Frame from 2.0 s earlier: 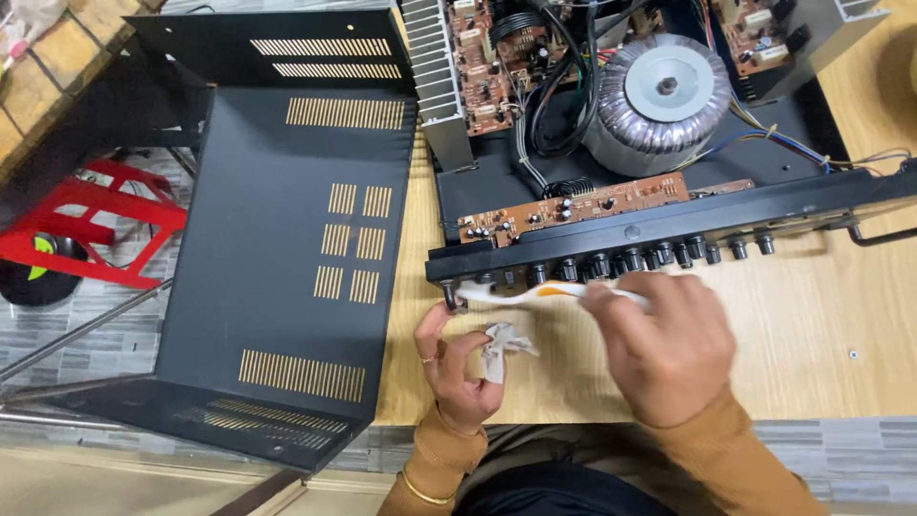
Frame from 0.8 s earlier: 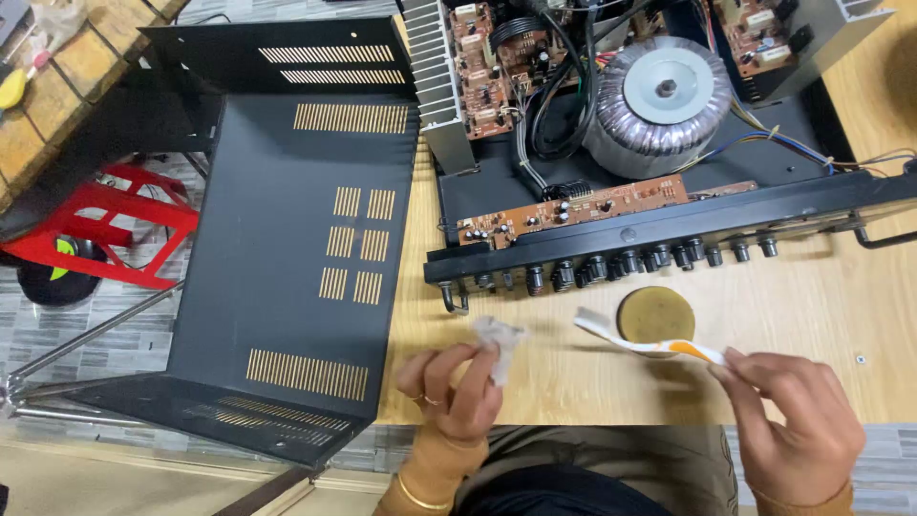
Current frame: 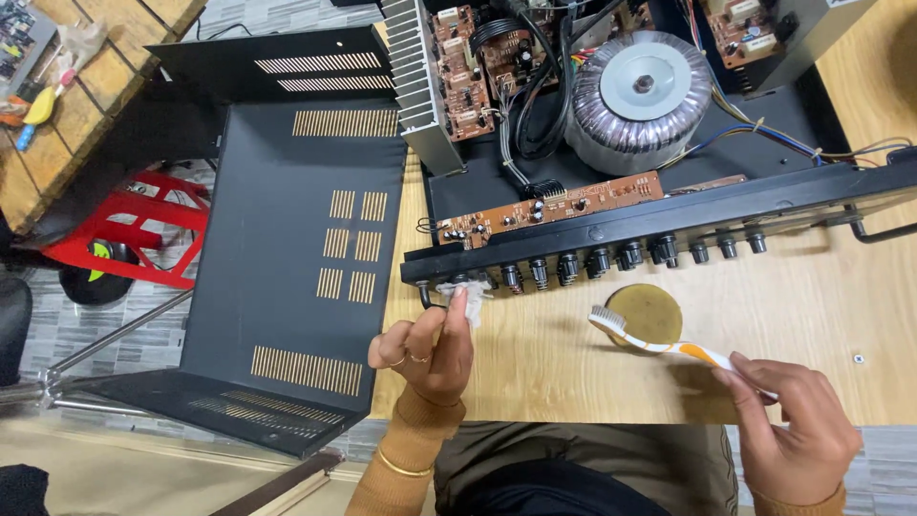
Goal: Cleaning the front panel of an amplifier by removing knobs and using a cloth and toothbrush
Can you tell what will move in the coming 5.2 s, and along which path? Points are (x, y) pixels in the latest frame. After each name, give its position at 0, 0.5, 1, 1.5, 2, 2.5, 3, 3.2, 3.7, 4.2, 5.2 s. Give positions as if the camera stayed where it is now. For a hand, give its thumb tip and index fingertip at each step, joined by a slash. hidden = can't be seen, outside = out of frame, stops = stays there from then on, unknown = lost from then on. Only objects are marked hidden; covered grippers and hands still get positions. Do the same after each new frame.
white and orange toothbrush: (696, 351) (781, 342) (774, 343) (766, 339) (757, 340) (765, 333) (775, 329) (764, 320) (754, 292) stops
crumpled white cloth: (467, 295) (458, 291) (455, 292) (469, 293) (476, 293) (476, 293) (506, 328) (501, 345) (507, 361) (490, 368) (474, 273)
left hand: (458, 295)/(461, 297) (458, 295)/(457, 292) (466, 288)/(464, 303) (462, 289)/(462, 290) (453, 300)/(465, 293) (450, 301)/(467, 293) (482, 324)/(492, 320) (485, 337)/(484, 334) (508, 355)/(495, 341) (483, 359)/(473, 350) (453, 354)/(462, 344)
right hand: (730, 367)/(740, 370) (805, 362)/(824, 363) (803, 360)/(820, 364) (798, 357)/(813, 368) (786, 358)/(804, 366) (794, 353)/(812, 355) (801, 347)/(820, 344) (798, 337)/(818, 333) (644, 379)/(652, 360) (515, 368)/(515, 347) (478, 287)/(477, 280)

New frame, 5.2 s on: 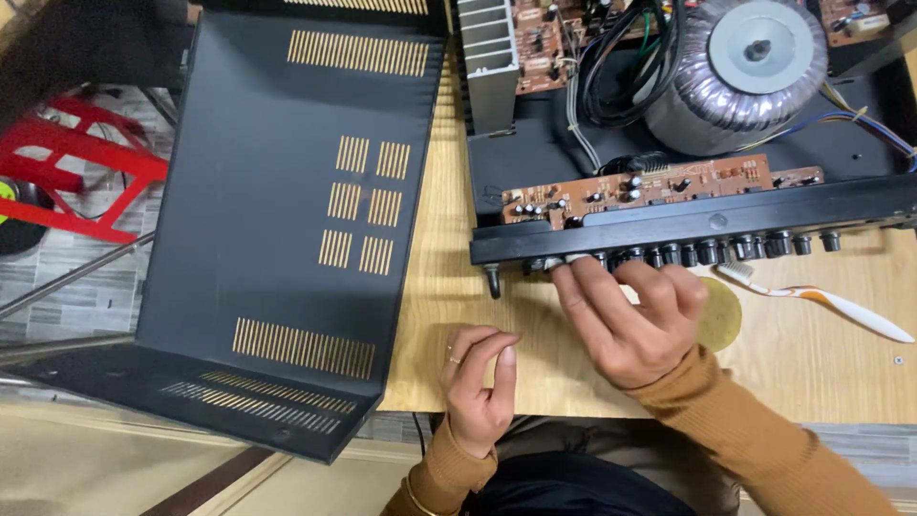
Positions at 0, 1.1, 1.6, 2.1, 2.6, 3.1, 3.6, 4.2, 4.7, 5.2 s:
white and orange toothbrush: (812, 294) (812, 294) (812, 294) (812, 294) (812, 294) (814, 295) (743, 326) (731, 291) (707, 285) (720, 297)
crumpled white cloth: (562, 262) (573, 353) (568, 364) (570, 369) (675, 262) (596, 390) (590, 363) stops
left hand: (506, 350)/(514, 338) (513, 361)/(521, 344) (564, 374)/(564, 358) (554, 373)/(561, 358) (535, 359)/(538, 347) (597, 369)/(605, 356) (592, 366)/(591, 336) stops
right hand: (569, 279)/(563, 270) (585, 369)/(574, 357) (587, 374)/(572, 348) (587, 374)/(578, 355) (670, 290)/(681, 275) (811, 336)/(818, 307) (809, 366)/(797, 331) (795, 313)/(762, 294) (752, 320)/(743, 292) (752, 323)/(750, 299)

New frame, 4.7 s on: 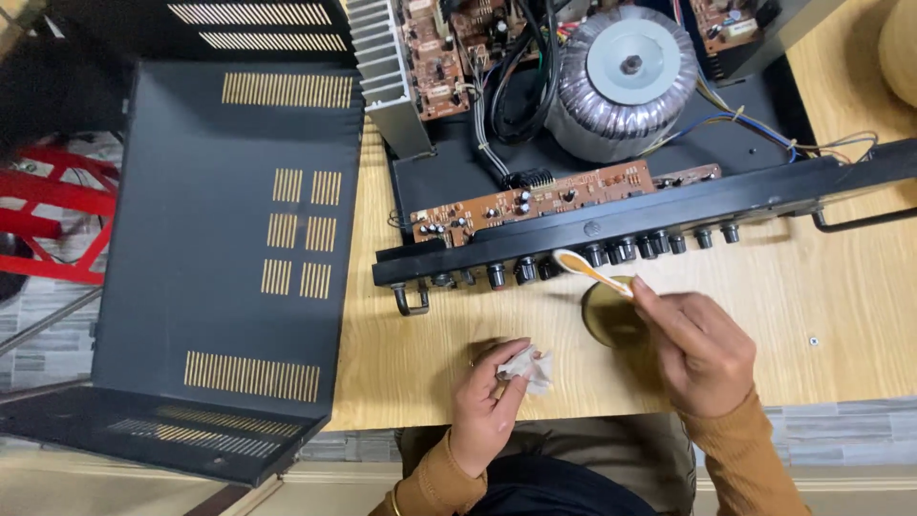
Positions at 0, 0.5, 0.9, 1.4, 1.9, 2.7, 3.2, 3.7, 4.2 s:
white and orange toothbrush: (613, 284) (627, 295) (549, 338) (550, 302) (548, 318) (694, 351) (725, 342) (729, 326) (735, 329)
crumpled white cloth: (527, 367) (524, 365) (493, 369) (484, 317) (478, 312) (489, 293) (474, 292) (470, 292) (472, 300)
left hand: (527, 374)/(523, 342) (523, 373)/(521, 344) (495, 376)/(496, 349) (480, 323)/(481, 306) (473, 309)/(477, 290) (480, 286)/(485, 310) (470, 296)/(491, 308) (466, 297)/(500, 315) (467, 306)/(487, 297)
right hand: (660, 314)/(644, 289) (662, 316)/(652, 295) (625, 348)/(567, 329) (647, 327)/(569, 305) (632, 340)/(565, 320) (716, 379)/(715, 353) (748, 369)/(738, 347) (736, 352)/(737, 329) (742, 350)/(745, 324)

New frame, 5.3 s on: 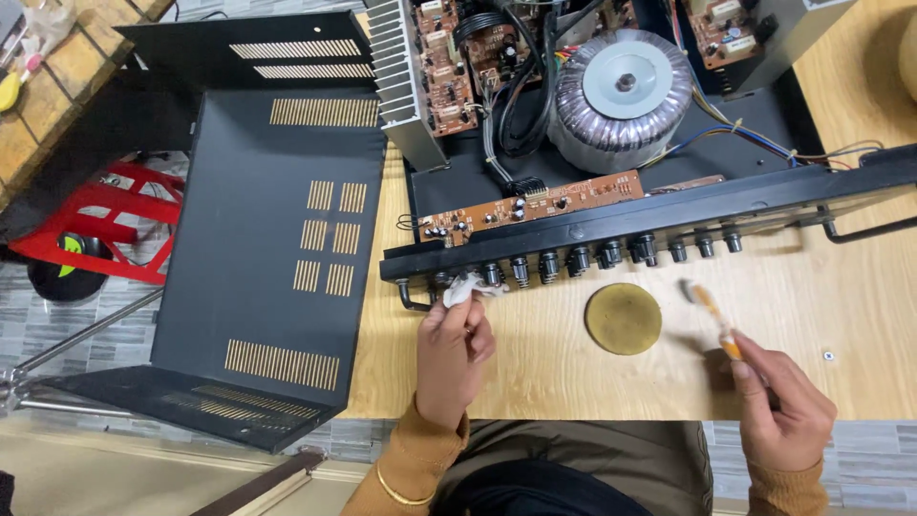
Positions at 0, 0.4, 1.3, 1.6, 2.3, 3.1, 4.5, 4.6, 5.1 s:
white and orange toothbrush: (728, 341) (680, 310) (788, 330) (791, 327) (791, 326) (790, 324) (732, 311) (710, 302) (558, 326)
crumpled white cloth: (467, 288) (487, 314) (586, 278) (610, 279) (607, 277) (599, 285) (492, 351) (488, 353) (449, 351)
left hand: (468, 295)/(476, 303) (489, 338)/(493, 348) (604, 284)/(595, 283) (590, 280)/(609, 278) (595, 281)/(609, 276) (596, 286)/(603, 294) (482, 352)/(482, 344) (478, 357)/(478, 348) (439, 353)/(437, 344)
right hand: (740, 364)/(737, 338) (722, 335)/(697, 301) (800, 348)/(799, 323) (803, 346)/(800, 321) (803, 344)/(800, 320) (802, 344)/(797, 320) (765, 332)/(757, 308) (756, 331)/(740, 298) (592, 341)/(597, 323)

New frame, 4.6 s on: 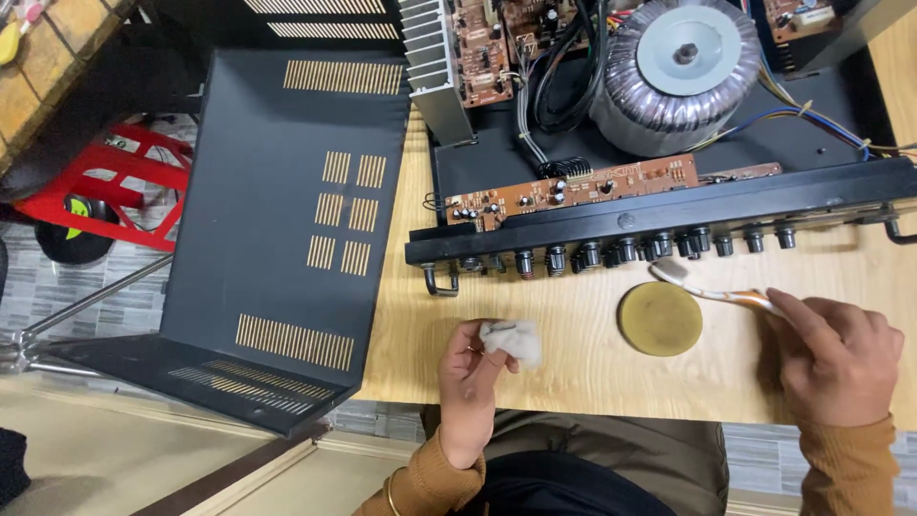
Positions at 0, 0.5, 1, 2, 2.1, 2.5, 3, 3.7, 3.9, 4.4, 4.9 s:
white and orange toothbrush: (747, 298) (592, 318) (551, 282) (587, 278) (574, 283) (606, 317) (527, 277) hidden hidden hidden hidden
crumpled white cloth: (512, 341) (471, 337) (487, 345) (488, 345) (489, 345) (488, 346) (490, 347) hidden hidden hidden hidden
left hand: (501, 345)/(500, 335) (461, 340)/(459, 330) (478, 343)/(473, 331) (479, 345)/(475, 333) (479, 346)/(474, 332) (476, 345)/(475, 334) (476, 345)/(472, 336) (468, 347)/(459, 325) (458, 341)/(444, 303) (464, 336)/(458, 316) (474, 347)/(469, 338)
right hand: (795, 331)/(782, 295) (629, 337)/(636, 318) (587, 296)/(614, 293) (617, 295)/(640, 298) (607, 298)/(631, 302) (626, 329)/(670, 347) (578, 275)/(566, 286) (467, 285)/(488, 319) (451, 289)/(463, 323) (465, 341)/(487, 306) (489, 273)/(493, 301)

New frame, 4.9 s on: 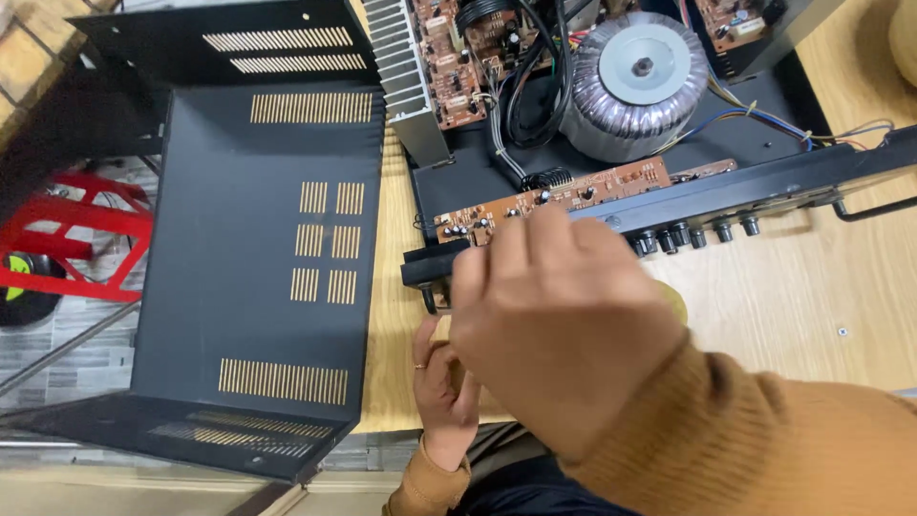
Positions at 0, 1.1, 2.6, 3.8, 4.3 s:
white and orange toothbrush: hidden (581, 317) (562, 290) (517, 295) hidden
right hand: (498, 284)/(504, 311) (624, 329)/(630, 309) (597, 305)/(608, 298) (571, 308)/(559, 314) (496, 294)/(499, 328)

